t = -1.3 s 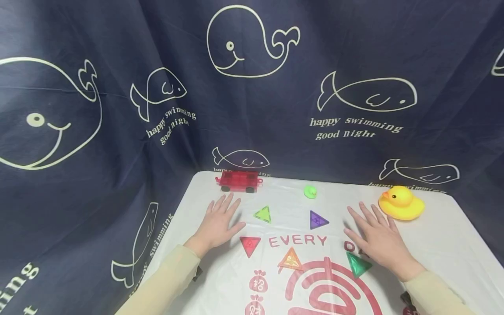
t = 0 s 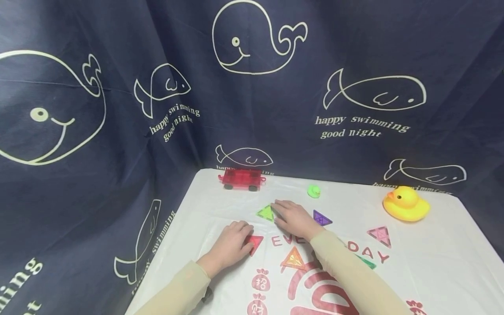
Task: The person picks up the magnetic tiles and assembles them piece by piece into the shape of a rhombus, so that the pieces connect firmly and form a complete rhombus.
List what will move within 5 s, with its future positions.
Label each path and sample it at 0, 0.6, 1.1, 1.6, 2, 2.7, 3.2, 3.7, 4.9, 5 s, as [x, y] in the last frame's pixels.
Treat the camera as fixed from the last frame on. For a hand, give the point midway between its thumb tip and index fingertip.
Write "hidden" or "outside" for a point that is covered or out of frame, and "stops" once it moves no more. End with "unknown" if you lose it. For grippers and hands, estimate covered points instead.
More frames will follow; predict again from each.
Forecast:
red triangular magnetic tile: [255, 242] [255, 243] [255, 243] [255, 243] [255, 242] [256, 236] [257, 231] [260, 230] stops
lime green triangular magnetic tile: [266, 213] [265, 213] [265, 213] [270, 218] [275, 222] [276, 228] stops
left hand: [258, 236] [260, 243] [259, 246] [259, 246] [259, 245] [261, 240] [263, 235] [267, 240] [271, 231] [272, 231]
right hand: [278, 212] [271, 213] [271, 214] [274, 219] [279, 224] [279, 231] [279, 234] stops

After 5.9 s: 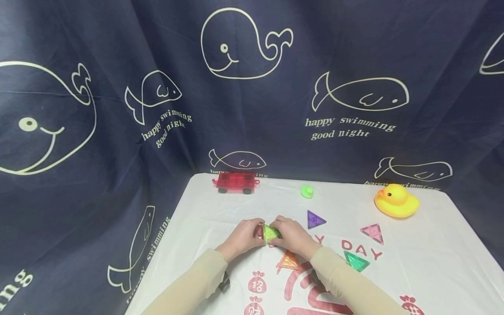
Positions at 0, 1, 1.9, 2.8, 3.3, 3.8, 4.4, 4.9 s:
orange triangular magnetic tile: [288, 262] [288, 262] [288, 259] [291, 253] [295, 245] [294, 231] [282, 225] [277, 225]
right hand: [274, 238] [276, 239] [295, 259] [295, 253] [301, 248] [299, 234] [287, 232] [281, 229]

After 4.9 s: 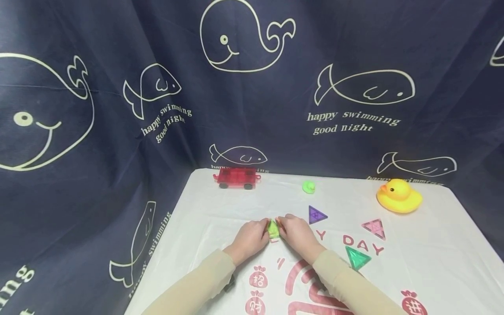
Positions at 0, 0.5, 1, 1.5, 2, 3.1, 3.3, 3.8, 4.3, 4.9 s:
red triangular magnetic tile: [267, 227] hidden hidden hidden [262, 227] [256, 229] stops
orange triangular magnetic tile: [278, 221] [274, 222] [274, 222] [275, 224] [267, 223] [263, 223] stops
left hand: [273, 227] [274, 228] [274, 225] [273, 223] [269, 228] [289, 220] [301, 222] [321, 224] [324, 223] [320, 229]
right hand: [282, 225] [280, 225] [281, 227] [283, 230] [277, 226] [293, 227] [311, 229] [347, 241] [357, 260] [349, 258]

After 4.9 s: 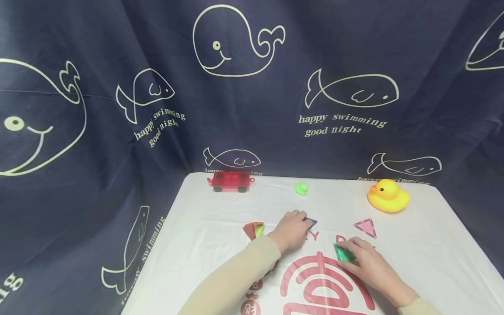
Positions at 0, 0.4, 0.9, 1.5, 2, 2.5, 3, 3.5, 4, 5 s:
purple triangular magnetic tile: [311, 222] [308, 227] [299, 230] [298, 235] [297, 238] [297, 239] [300, 239] stops
dark green triangular magnetic tile: [343, 254] [333, 247] [323, 245] [315, 241] [313, 241] stops
left hand: [313, 229] [313, 235] [306, 242] [301, 243] [302, 243] [304, 242] [307, 242] [311, 239] stops
right hand: [342, 256] [333, 249] [323, 247] [316, 243] [314, 243] [312, 241] [312, 241] [313, 241] [316, 242] [371, 224]

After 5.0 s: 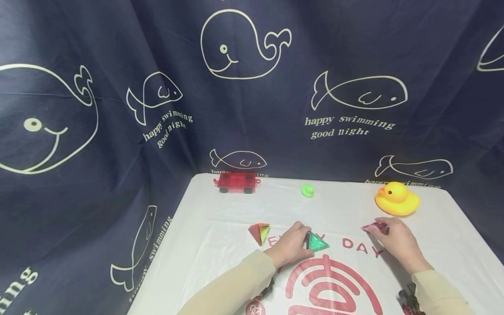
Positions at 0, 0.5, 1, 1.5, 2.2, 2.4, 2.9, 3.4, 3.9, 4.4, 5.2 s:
pink triangular magnetic tile: [373, 228] [374, 228] [374, 226] [360, 227] [334, 233] [332, 233] [329, 233] [324, 233] [319, 234] stops
right hand: [379, 227] [383, 228] [381, 227] [363, 228] [337, 236] [335, 236] [332, 237] [328, 239] stops

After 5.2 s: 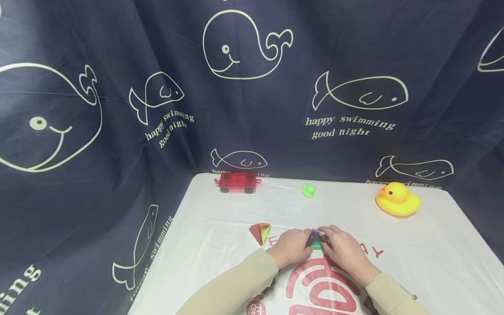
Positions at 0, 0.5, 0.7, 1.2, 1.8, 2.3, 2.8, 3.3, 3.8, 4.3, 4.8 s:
red triangular magnetic tile: [256, 232] [256, 232] [256, 232] [256, 232] [256, 232] [257, 232] [258, 233] [258, 232] [263, 234] [268, 237] [277, 238]
lime green triangular magnetic tile: [265, 233] [265, 233] [265, 233] [265, 233] [265, 233] [266, 232] [266, 232] [266, 232] [269, 234] [275, 234] [283, 234]
orange triangular magnetic tile: [264, 225] [264, 225] [264, 225] [264, 225] [264, 225] [264, 225] [263, 225] [263, 225] [266, 226] [270, 227] [277, 228]
purple triangular magnetic tile: [312, 237] [311, 238] [310, 238] [310, 238] [311, 236] [318, 235] [324, 234] [324, 233] [317, 233] [309, 232] [304, 232]
dark green triangular magnetic tile: [316, 245] [315, 245] [315, 245] [315, 245] [317, 244] [319, 243] [322, 243] [321, 242] [314, 243] [306, 241] [302, 240]
pink triangular magnetic tile: [319, 234] [319, 234] [320, 235] [320, 235] [321, 235] [327, 238] [332, 241] [331, 240] [324, 239] [315, 238] [311, 237]
left hand: [316, 242] [312, 241] [306, 230] [266, 218] [254, 223] [258, 228] [262, 230] [265, 232] [269, 234] [274, 234] [283, 237]
right hand: [325, 238] [326, 238] [326, 237] [331, 231] [323, 236] [331, 239] [334, 243] [331, 241] [323, 241] [315, 239] [310, 239]

